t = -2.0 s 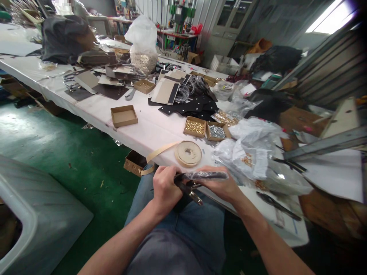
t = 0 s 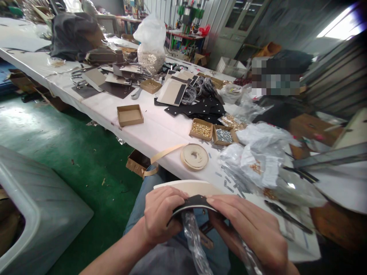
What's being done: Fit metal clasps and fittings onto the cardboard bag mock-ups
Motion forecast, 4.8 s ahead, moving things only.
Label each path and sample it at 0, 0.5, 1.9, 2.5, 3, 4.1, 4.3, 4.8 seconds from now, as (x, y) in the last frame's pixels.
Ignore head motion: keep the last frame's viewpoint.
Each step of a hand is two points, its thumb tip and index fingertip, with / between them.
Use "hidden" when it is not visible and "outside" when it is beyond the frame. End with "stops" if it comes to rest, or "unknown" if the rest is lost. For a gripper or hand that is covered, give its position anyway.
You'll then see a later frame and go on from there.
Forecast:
brown bag panel with plastic-wrapped handle and gold clasp: (196, 200) (182, 202) (194, 184) (194, 186) stops
left hand: (189, 208)/(189, 207) (177, 161)/(175, 148) (178, 150)/(181, 156) (184, 151)/(187, 156) (183, 153)/(186, 158) (182, 155)/(186, 158) stops
right hand: (217, 214)/(208, 207) (201, 185)/(199, 172) (213, 162)/(217, 145) (196, 168)/(193, 167) (195, 169)/(192, 168) (195, 169)/(195, 172) stops

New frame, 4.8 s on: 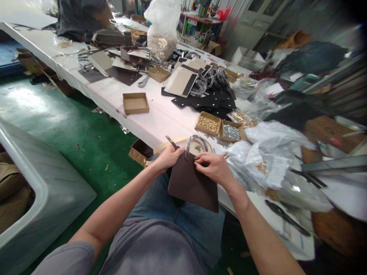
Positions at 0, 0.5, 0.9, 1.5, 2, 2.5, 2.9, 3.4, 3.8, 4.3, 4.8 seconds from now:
brown bag panel with plastic-wrapped handle and gold clasp: (193, 179) (194, 179) (193, 180) (192, 178) (190, 177) (192, 176) (188, 171) (191, 172) (189, 172) (192, 176) (195, 181)
left hand: (187, 148)/(189, 152) (190, 147)/(191, 154) (192, 150)/(188, 156) (196, 148)/(192, 153) (183, 172)/(184, 172) (189, 174)/(188, 171) (184, 170)/(187, 166) (190, 168)/(194, 165) (193, 167)/(197, 166) (192, 165)/(196, 160) (190, 166)/(191, 158)
right hand: (197, 163)/(196, 167) (198, 164)/(197, 168) (198, 164)/(197, 168) (196, 164)/(197, 167) (196, 162)/(195, 164) (195, 164)/(195, 166) (202, 156)/(200, 151) (208, 162)/(205, 159) (204, 164)/(202, 159) (210, 156)/(204, 150) (207, 170)/(201, 163)

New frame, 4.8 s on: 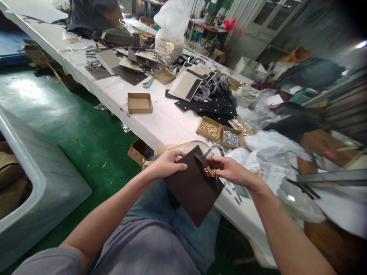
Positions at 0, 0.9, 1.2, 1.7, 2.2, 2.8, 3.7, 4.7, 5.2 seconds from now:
brown bag panel with plastic-wrapped handle and gold clasp: (194, 183) (186, 179) (189, 181) (192, 184) (192, 182) (208, 177) (252, 190) (248, 217) (235, 217)
left hand: (191, 168)/(192, 160) (194, 145)/(188, 154) (200, 162)/(195, 156) (198, 167)/(191, 165) (204, 162)/(197, 170) (206, 165)/(202, 180) (267, 234)/(268, 207) (236, 206)/(256, 167) (212, 216)/(235, 217)
right hand: (207, 173)/(201, 166) (201, 172)/(197, 166) (204, 172)/(202, 167) (206, 172)/(204, 171) (209, 168)/(208, 160) (221, 185)/(223, 177) (237, 223)/(242, 196) (258, 224)/(253, 212) (258, 239)/(248, 225)

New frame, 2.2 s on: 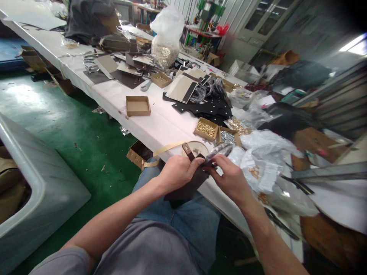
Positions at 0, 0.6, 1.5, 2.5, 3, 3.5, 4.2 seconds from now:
brown bag panel with plastic-wrapped handle and gold clasp: (190, 180) (206, 175) (247, 186) (244, 210) (231, 211) (223, 213) (217, 222)
left hand: (201, 161)/(195, 168) (203, 163)/(200, 178) (261, 225)/(262, 200) (231, 199)/(248, 162) (210, 210)/(231, 211) (191, 197)/(200, 195) (205, 226)/(210, 222)
right hand: (206, 166)/(205, 159) (219, 183)/(220, 174) (234, 217)/(239, 192) (254, 217)/(249, 206) (253, 231)/(244, 217) (256, 243)/(239, 225) (236, 233)/(226, 216)

